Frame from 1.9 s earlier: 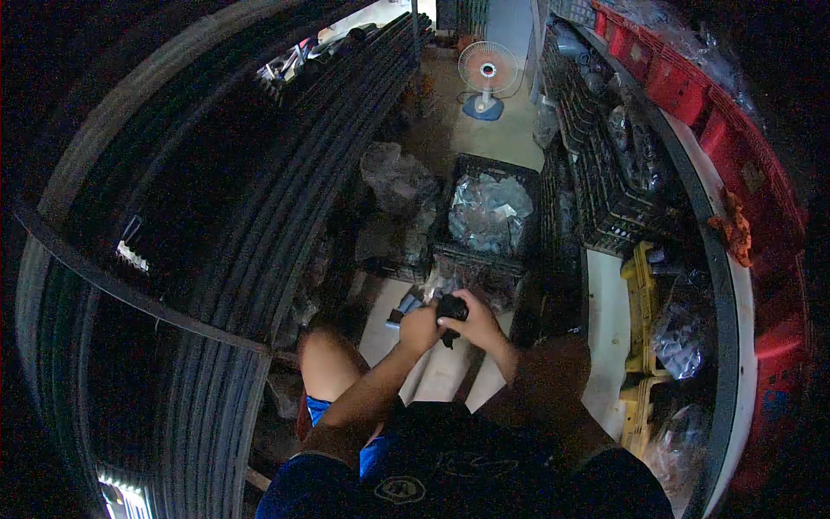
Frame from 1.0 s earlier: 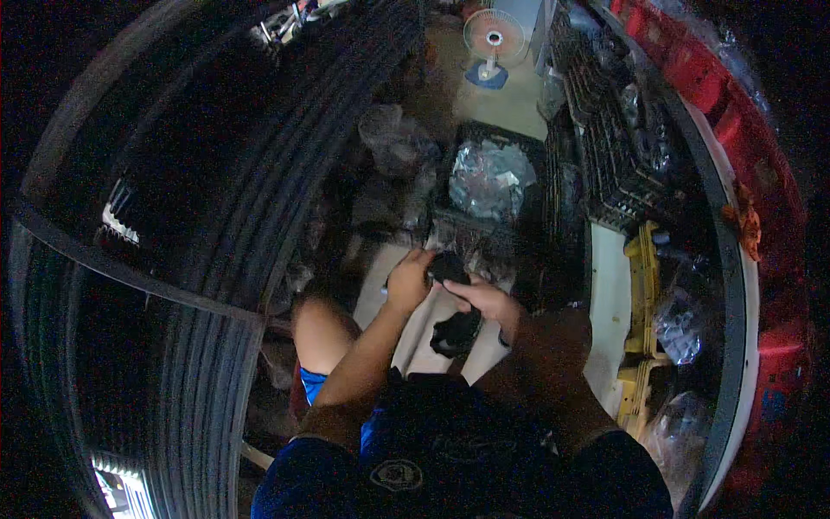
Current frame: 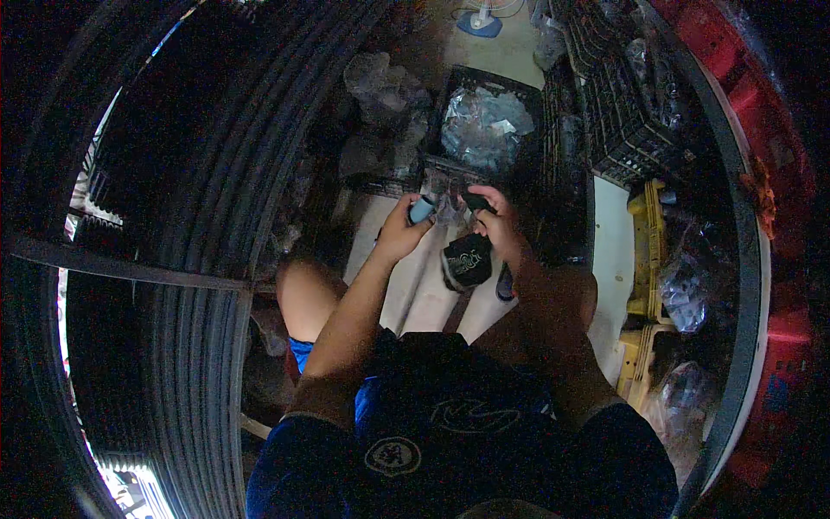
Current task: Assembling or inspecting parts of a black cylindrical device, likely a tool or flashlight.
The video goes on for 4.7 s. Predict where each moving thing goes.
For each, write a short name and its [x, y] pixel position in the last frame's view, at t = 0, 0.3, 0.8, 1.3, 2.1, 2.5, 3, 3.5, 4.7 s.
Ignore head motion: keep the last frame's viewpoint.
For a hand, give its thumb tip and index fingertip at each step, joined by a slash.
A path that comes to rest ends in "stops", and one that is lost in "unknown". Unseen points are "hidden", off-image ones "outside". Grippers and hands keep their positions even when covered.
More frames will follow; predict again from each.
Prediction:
black cloth with white print: [468, 253] [478, 248] [463, 261] [454, 248] [444, 263] [448, 270] [432, 269] [457, 261] [397, 215]
blue-grey pipe coupling: [420, 210] [429, 216] [436, 229] [436, 226] [439, 239] [452, 213] [449, 227] [450, 229] [422, 251]
left hand: [432, 221]/[425, 201] [435, 230]/[432, 208] [444, 242]/[445, 219] [444, 240]/[444, 216] [438, 255]/[452, 230] [436, 210]/[437, 192] [428, 203]/[427, 202] [408, 196]/[433, 219] [382, 168]/[370, 179]
right hand: [477, 202]/[470, 192] [473, 208]/[466, 201] [457, 225]/[458, 217] [458, 225]/[455, 212] [455, 241]/[447, 231] [462, 225]/[454, 207] [443, 233]/[439, 233] [445, 235]/[446, 245] [424, 271]/[439, 255]

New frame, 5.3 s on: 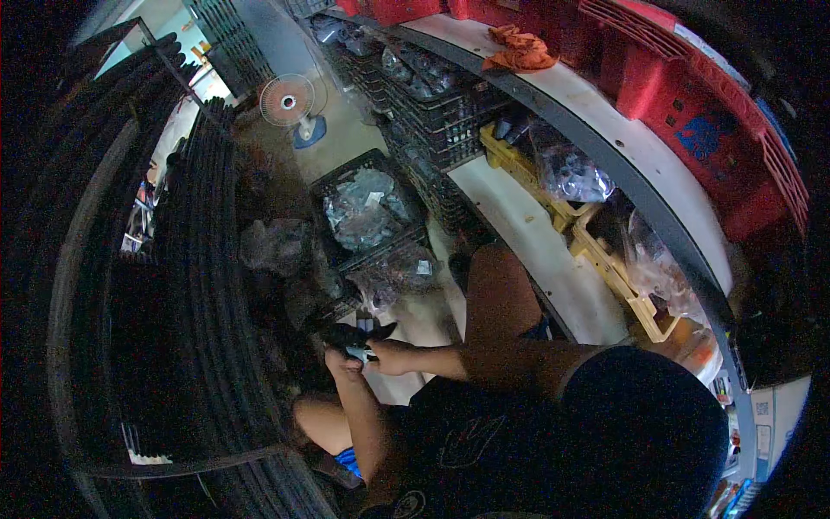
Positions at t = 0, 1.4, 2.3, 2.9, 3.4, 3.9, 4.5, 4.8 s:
black cloth with white print: [350, 336] [327, 335] [285, 316] [329, 307] [353, 324] [342, 308] [375, 289] [357, 311]
blue-grey pipe coupling: hidden hidden hidden hidden [343, 312] [330, 297] [348, 296] [356, 295]
left hand: [334, 332]/[343, 325] [312, 330]/[296, 324] [270, 328]/[273, 320] [296, 301]/[297, 290] [344, 307]/[332, 299] [331, 300]/[320, 295] [376, 296]/[350, 281] [340, 298]/[340, 292]
right hand: [368, 362]/[368, 343] [408, 253]/[414, 241] [383, 364]/[376, 357] [376, 287]/[374, 289] [358, 315]/[347, 300] [360, 278]/[355, 268] [375, 283]/[372, 277] [367, 305]/[364, 293]

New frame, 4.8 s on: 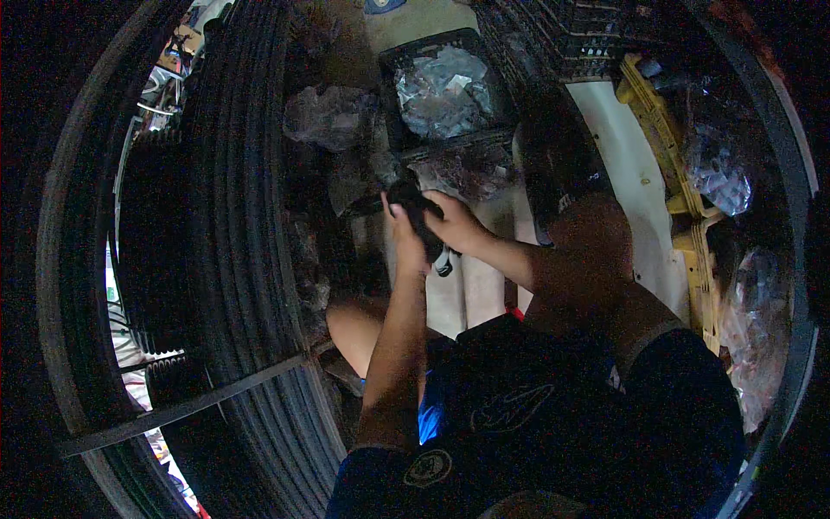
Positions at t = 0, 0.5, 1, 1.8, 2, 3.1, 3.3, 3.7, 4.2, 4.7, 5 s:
black cloth with white print: [418, 218] [447, 222] [431, 220] [419, 227] [424, 212] [438, 195] [440, 211] [467, 248] [464, 233] [474, 227] [458, 241]
blue-grey pipe coupling: [421, 199] [435, 199] [409, 227] [394, 210] [390, 205] [425, 223] [418, 220] [386, 230] [398, 226] [417, 228] [416, 226]
left hand: [402, 203]/[401, 191] [443, 209]/[448, 203] [417, 216]/[409, 210] [383, 201]/[399, 205] [390, 202]/[407, 207] [455, 224]/[439, 209] [446, 217]/[428, 205] [412, 227]/[400, 224] [409, 234]/[398, 208] [430, 239]/[423, 215] [430, 237]/[422, 211]
right hand: [431, 211]/[429, 195] [442, 195]/[444, 189] [421, 202]/[432, 182] [426, 223]/[422, 210] [424, 205]/[416, 186] [442, 195]/[439, 183] [429, 192]/[429, 184] [415, 229]/[415, 220] [427, 192]/[422, 187] [436, 222]/[430, 219] [432, 218]/[429, 209]

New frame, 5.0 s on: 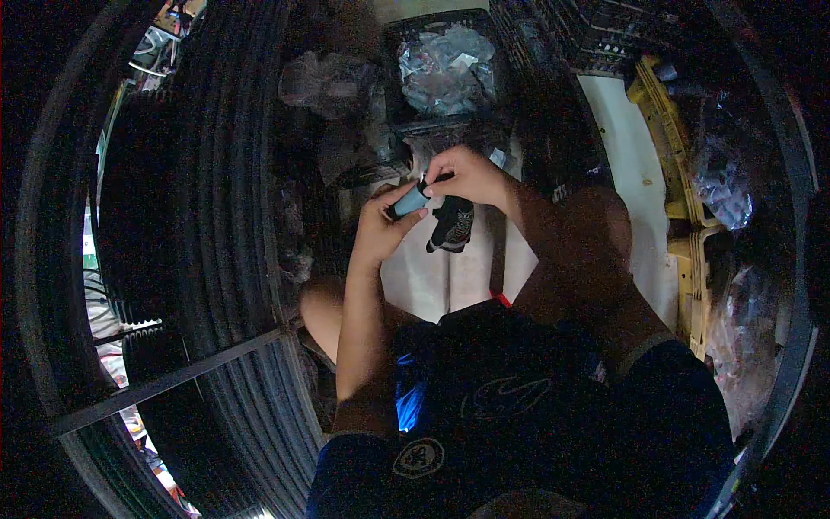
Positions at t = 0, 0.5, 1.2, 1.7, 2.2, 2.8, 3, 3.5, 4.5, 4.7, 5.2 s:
black cloth with white print: [451, 221] [458, 212] [424, 221] [454, 232] [450, 244] [439, 204] [426, 210] [420, 219] [245, 297] [309, 263] [273, 377]
blue-grey pipe coupling: [410, 201] [403, 205] [396, 204] [404, 211] [402, 207] [389, 195] [375, 194] [388, 176] [418, 205] [394, 208] [493, 130]
left hand: [424, 214]/[417, 186] [420, 219]/[417, 188] [415, 217]/[409, 188] [422, 227]/[420, 192] [418, 222]/[416, 189] [407, 204]/[388, 185] [397, 204]/[379, 190] [373, 186]/[367, 171] [131, 262]/[121, 237] [288, 298]/[259, 255] [257, 428]/[239, 400]
right hand: [427, 194]/[424, 185] [428, 195]/[425, 182] [415, 198]/[409, 194] [416, 206]/[416, 195] [413, 201]/[407, 200] [422, 191]/[409, 175] [421, 205]/[400, 184] [413, 188]/[407, 167] [400, 232]/[407, 215] [397, 233]/[386, 207] [462, 146]/[450, 124]

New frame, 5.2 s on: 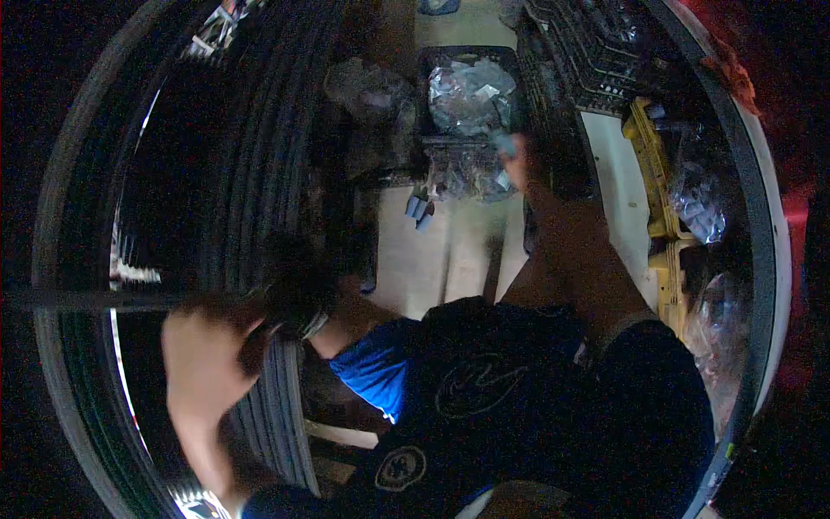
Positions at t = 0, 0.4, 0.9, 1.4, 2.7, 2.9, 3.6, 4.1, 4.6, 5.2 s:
black cloth with white print: [296, 288] [362, 305] [392, 200] [382, 222] [438, 261] [433, 263] [447, 240] [437, 240] [447, 238] [455, 226]
blue-grey pipe coupling: [504, 143] [502, 176] hidden hidden hidden hidden hidden hidden hidden hidden
blue-grey pipe coupling: hidden hidden hidden hidden [452, 190] [456, 191] [455, 186] [452, 191] [468, 180] [468, 176]
left hand: [264, 337]/[256, 304] [323, 288]/[313, 277] [387, 204]/[380, 198] [418, 206]/[416, 192] [438, 215]/[437, 211] [439, 210]/[438, 207] [439, 207]/[426, 182] [437, 214]/[431, 195] [448, 210]/[442, 201] [451, 207]/[449, 197]
right hand: [478, 153]/[471, 133] [496, 147]/[497, 128] [438, 197]/[436, 179] [426, 235]/[422, 220] [451, 187]/[450, 173] [455, 187]/[455, 171] [458, 186]/[463, 174] [446, 209]/[449, 169] [453, 194]/[467, 160] [458, 192]/[469, 154]

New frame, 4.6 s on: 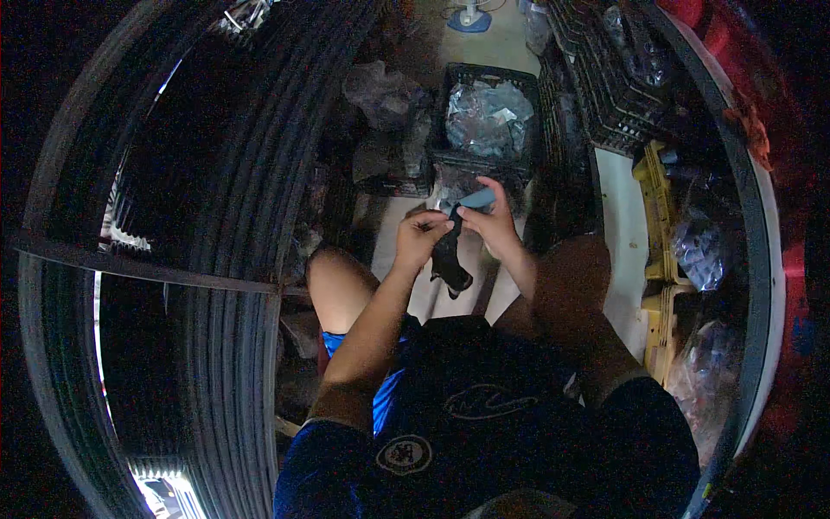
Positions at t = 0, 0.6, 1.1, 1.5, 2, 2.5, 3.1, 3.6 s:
blue-grey pipe coupling: [476, 200] [477, 195] [467, 205] [462, 211] [463, 212] [465, 220] [452, 202] [451, 221]
left hand: [452, 227]/[447, 217] [456, 224]/[455, 214] [444, 215]/[437, 202] [441, 222]/[437, 209] [443, 221]/[438, 214] [452, 244]/[443, 215] [441, 208]/[437, 197] [455, 235]/[453, 218]
right hand: [460, 212]/[478, 179] [465, 210]/[482, 174] [469, 202]/[473, 191] [466, 212]/[464, 198] [470, 213]/[468, 206] [466, 217]/[467, 214] [479, 196]/[466, 199] [470, 200]/[464, 211]

